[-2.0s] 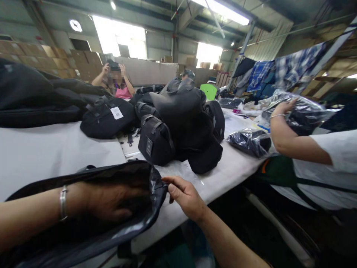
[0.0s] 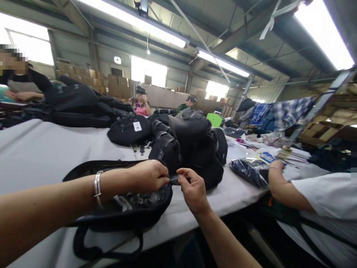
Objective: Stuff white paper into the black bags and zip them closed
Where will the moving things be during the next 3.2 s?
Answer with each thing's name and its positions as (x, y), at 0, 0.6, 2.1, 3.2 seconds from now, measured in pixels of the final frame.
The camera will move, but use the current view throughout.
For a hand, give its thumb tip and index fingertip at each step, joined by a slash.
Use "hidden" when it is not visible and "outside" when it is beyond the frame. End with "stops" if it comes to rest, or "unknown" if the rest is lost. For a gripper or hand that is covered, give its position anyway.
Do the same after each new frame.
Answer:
black zippered bag: (117, 201) (124, 201) (119, 197) (125, 207)
left hand: (168, 179)/(160, 184) (168, 200)/(169, 153) (172, 189)/(179, 184) (167, 181)/(164, 185)
right hand: (178, 173)/(176, 171) (188, 163)/(188, 162) (182, 187)/(180, 188) (175, 173)/(177, 175)

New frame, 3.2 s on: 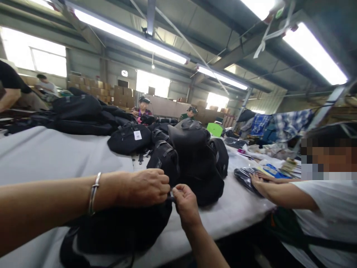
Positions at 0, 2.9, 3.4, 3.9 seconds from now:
black zippered bag: (117, 223) (165, 125) (163, 126) (163, 126)
right hand: (172, 187)/(174, 189) (161, 106)/(162, 108) (134, 128)/(136, 128) unknown

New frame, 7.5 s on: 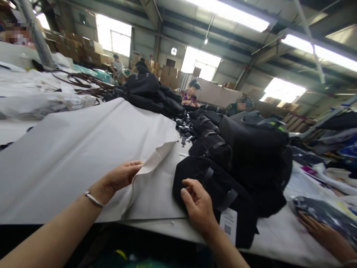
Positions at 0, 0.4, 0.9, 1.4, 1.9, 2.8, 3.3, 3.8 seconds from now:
large white paper sheet: (92, 160) (93, 159) (95, 159) (97, 165) (95, 164) (96, 168) (111, 174) (160, 166)
left hand: (147, 169)/(148, 170) (151, 172)/(151, 174) (155, 175)/(152, 177) (138, 166)/(138, 169) (152, 196)/(147, 196) (54, 143)/(44, 140) (91, 146)/(83, 145) (155, 202)/(159, 184)
right hand: (184, 190)/(182, 183) (165, 170)/(163, 171) (172, 168)/(170, 167) (186, 199)/(186, 203) (159, 150)/(154, 154) unknown

